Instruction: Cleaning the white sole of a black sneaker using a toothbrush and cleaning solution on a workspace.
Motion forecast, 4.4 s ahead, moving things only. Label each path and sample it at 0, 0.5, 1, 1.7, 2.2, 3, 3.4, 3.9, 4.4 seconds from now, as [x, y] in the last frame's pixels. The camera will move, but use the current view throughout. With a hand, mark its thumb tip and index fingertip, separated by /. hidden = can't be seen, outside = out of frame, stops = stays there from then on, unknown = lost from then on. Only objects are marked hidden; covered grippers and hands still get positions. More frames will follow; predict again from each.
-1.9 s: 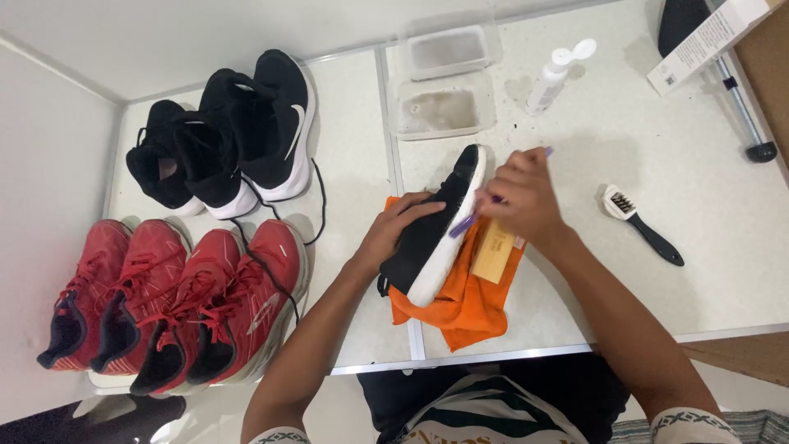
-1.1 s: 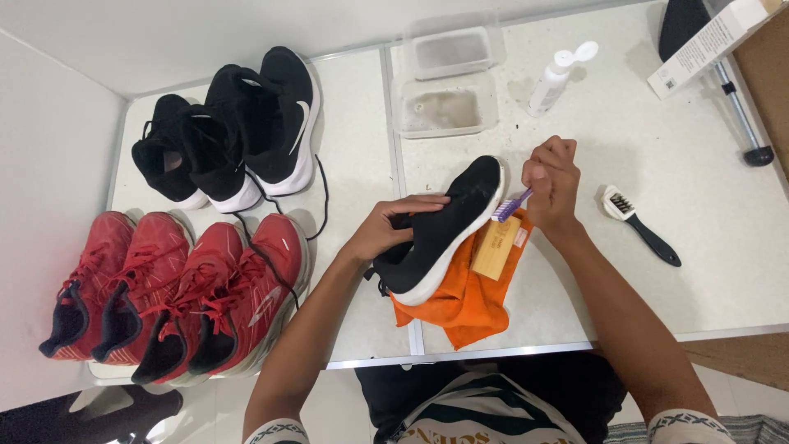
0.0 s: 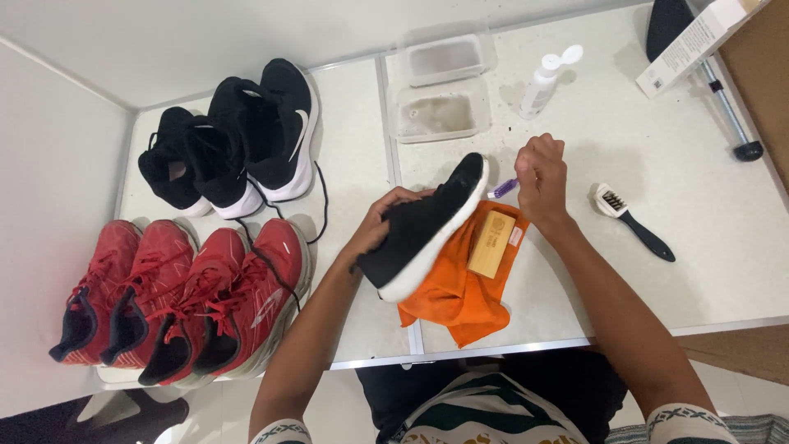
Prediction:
black sneaker with white sole: [425, 231] [405, 229] [402, 225] stops
purple toothbrush: [515, 183] [503, 143] [477, 106] [481, 112] [515, 138] [511, 141] [506, 141] [514, 146] [517, 140]
left hand: [411, 216]/[421, 201] [397, 211]/[408, 197] stops
right hand: [527, 161]/[522, 180] [518, 145]/[511, 139] [498, 119]/[475, 101] [493, 122]/[480, 104] [516, 145]/[512, 131] [506, 144]/[500, 129] [500, 145]/[496, 129] [502, 144]/[497, 130] [507, 137]/[500, 126]

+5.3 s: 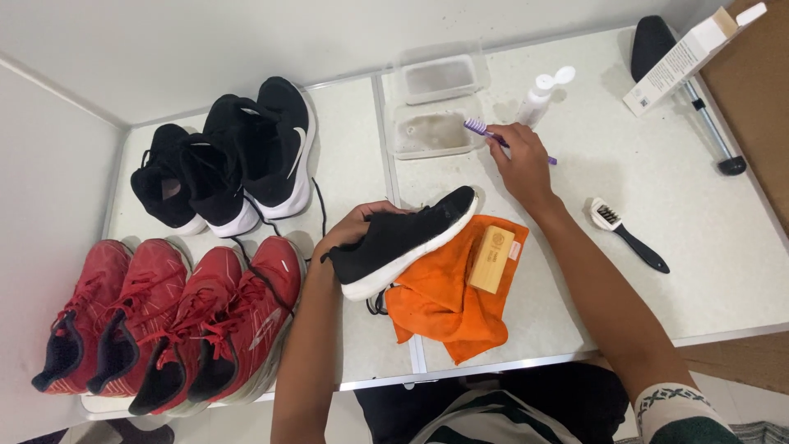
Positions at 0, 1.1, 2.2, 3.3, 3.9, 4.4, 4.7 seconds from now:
purple toothbrush: [508, 142] [509, 145] [513, 149] [515, 172] [521, 181] stops
white flip-top bottle: [534, 104] [534, 104] [534, 104] [534, 104] [536, 106] [523, 143] [518, 143]
right hand: [489, 138]/[488, 130] [489, 141]/[489, 130] [489, 147]/[490, 136] [503, 175]/[498, 166] [514, 119]/[549, 92] [526, 154]/[519, 135] [530, 149]/[516, 132]

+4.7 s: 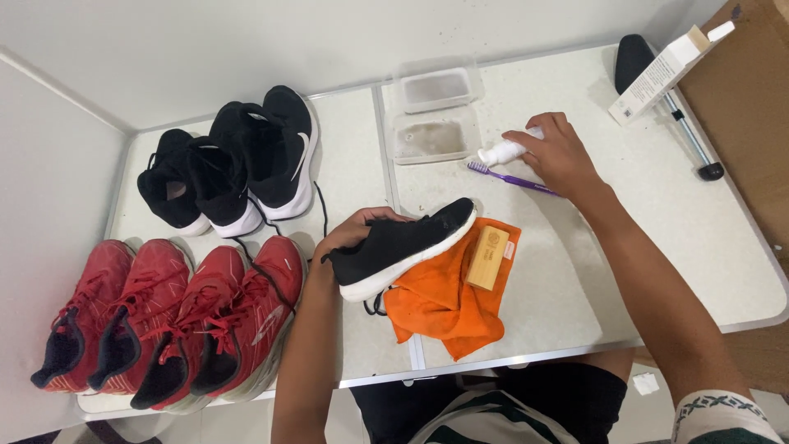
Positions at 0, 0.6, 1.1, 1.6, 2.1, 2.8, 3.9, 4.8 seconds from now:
white flip-top bottle: [512, 148] [510, 147] [507, 146] [506, 145] [508, 143] [510, 134] [508, 132] [515, 140]
right hand: [523, 154]/[509, 138] [523, 153]/[505, 139] [522, 149]/[504, 137] [521, 148]/[503, 138] [526, 145]/[506, 137] [526, 138]/[507, 126] [523, 135]/[503, 124] [530, 144]/[511, 132]

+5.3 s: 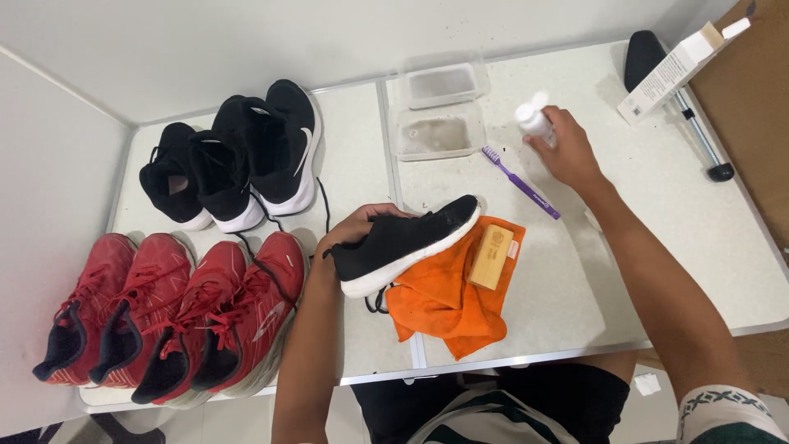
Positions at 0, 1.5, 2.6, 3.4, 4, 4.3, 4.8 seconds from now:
black sneaker with white sole: [403, 245] [406, 243] [425, 240] [435, 249] stops
purple toothbrush: [521, 184] [509, 176] [505, 192] [522, 194] [528, 195] [521, 198] [512, 197]
white flip-top bottle: [538, 127] [547, 110] stops
left hand: [397, 227]/[410, 216] [397, 227]/[410, 214] [434, 236]/[448, 200] [441, 251]/[459, 212] [443, 247]/[462, 213] stops
right hand: [527, 138]/[536, 116] [512, 185]/[517, 177] [518, 189]/[505, 187] [511, 187]/[520, 186] [523, 183]/[534, 182] [498, 206]/[511, 201] [505, 202]/[511, 189]

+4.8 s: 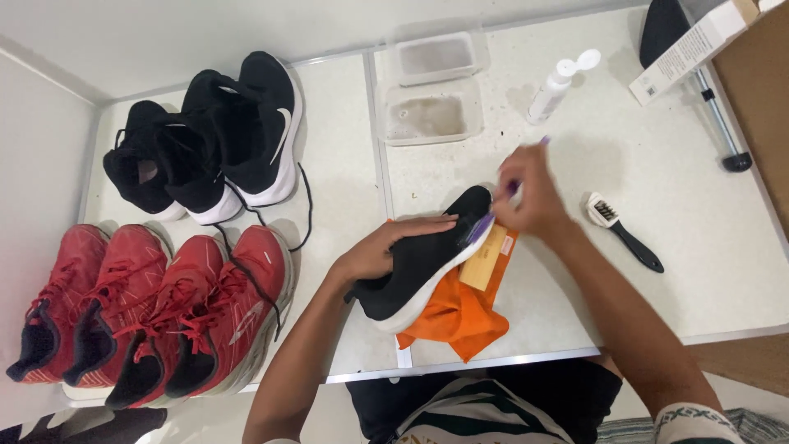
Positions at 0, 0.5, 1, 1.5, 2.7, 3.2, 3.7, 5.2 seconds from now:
purple toothbrush: [508, 192] [522, 177] [509, 193] [519, 181] [506, 188] [531, 168] [525, 179] [512, 190]
right hand: [500, 197]/[507, 184] [519, 170]/[529, 158] [491, 201]/[507, 188] [514, 177]/[522, 167] [493, 191]/[502, 183] [517, 165]/[536, 157] [506, 177]/[523, 169] [495, 202]/[500, 164]

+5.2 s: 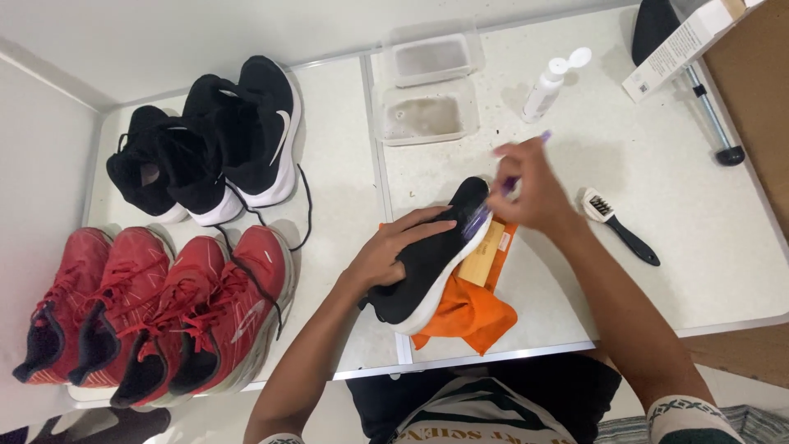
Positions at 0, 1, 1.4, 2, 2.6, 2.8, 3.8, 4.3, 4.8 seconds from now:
purple toothbrush: [507, 185] [517, 170] [505, 178] [509, 175] [524, 161] [508, 177] [510, 186] [524, 168] [500, 190]
left hand: [426, 246]/[455, 221] [440, 259]/[463, 230] [439, 257]/[462, 233] [444, 258]/[460, 234] [440, 247]/[457, 235] stops
right hand: [490, 198]/[494, 159] [507, 171]/[521, 138] [497, 177]/[504, 148] [494, 179]/[501, 145] [508, 165]/[516, 133] [489, 186]/[491, 155] [491, 190]/[497, 170] [512, 167]/[514, 142] [487, 195]/[484, 155]

